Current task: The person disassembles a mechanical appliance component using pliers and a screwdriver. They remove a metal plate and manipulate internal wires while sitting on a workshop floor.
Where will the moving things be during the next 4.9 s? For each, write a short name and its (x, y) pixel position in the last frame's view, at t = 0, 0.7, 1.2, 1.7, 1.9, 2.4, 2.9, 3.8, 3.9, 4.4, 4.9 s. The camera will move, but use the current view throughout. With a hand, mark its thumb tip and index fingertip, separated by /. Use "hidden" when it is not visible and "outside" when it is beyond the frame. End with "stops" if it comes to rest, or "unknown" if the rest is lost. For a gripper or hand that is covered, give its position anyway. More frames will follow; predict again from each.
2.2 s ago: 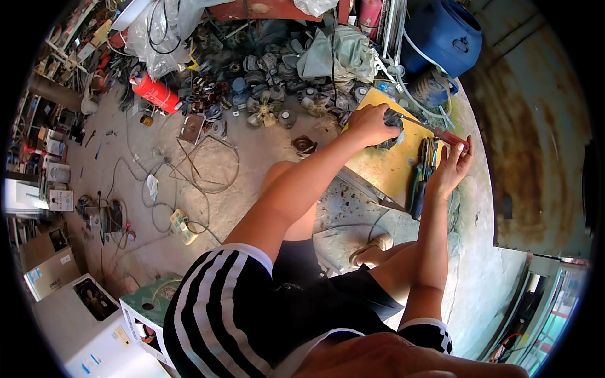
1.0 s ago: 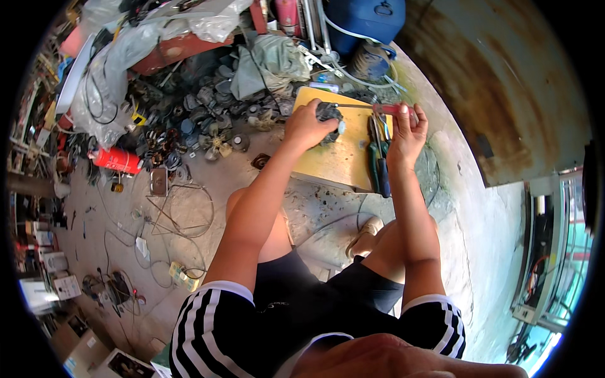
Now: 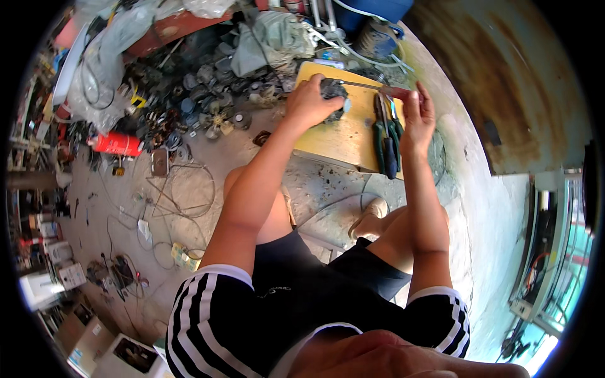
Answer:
right hand: (414, 94)/(417, 84) (417, 91)/(429, 79) (424, 90)/(430, 78) (422, 93)/(429, 83) (422, 93)/(429, 82) (421, 95)/(427, 83) (417, 93)/(425, 82) (416, 94)/(423, 80) (415, 93)/(418, 82) (418, 94)/(410, 88) (411, 99)/(405, 101)

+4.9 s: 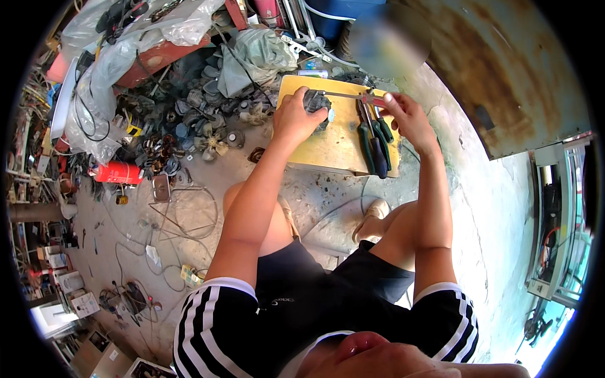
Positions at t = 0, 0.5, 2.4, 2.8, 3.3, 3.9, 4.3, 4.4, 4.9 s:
red-handled screwdriver: (362, 97) (364, 103) (366, 99) (366, 105) (365, 107) stops
right hand: (388, 95)/(384, 98) (385, 100)/(380, 108) (379, 106)/(382, 98) (378, 104)/(380, 109) (374, 111)/(381, 115) (372, 119)/(380, 111) (371, 119)/(380, 111) (370, 119)/(378, 113) (375, 119)/(384, 111)

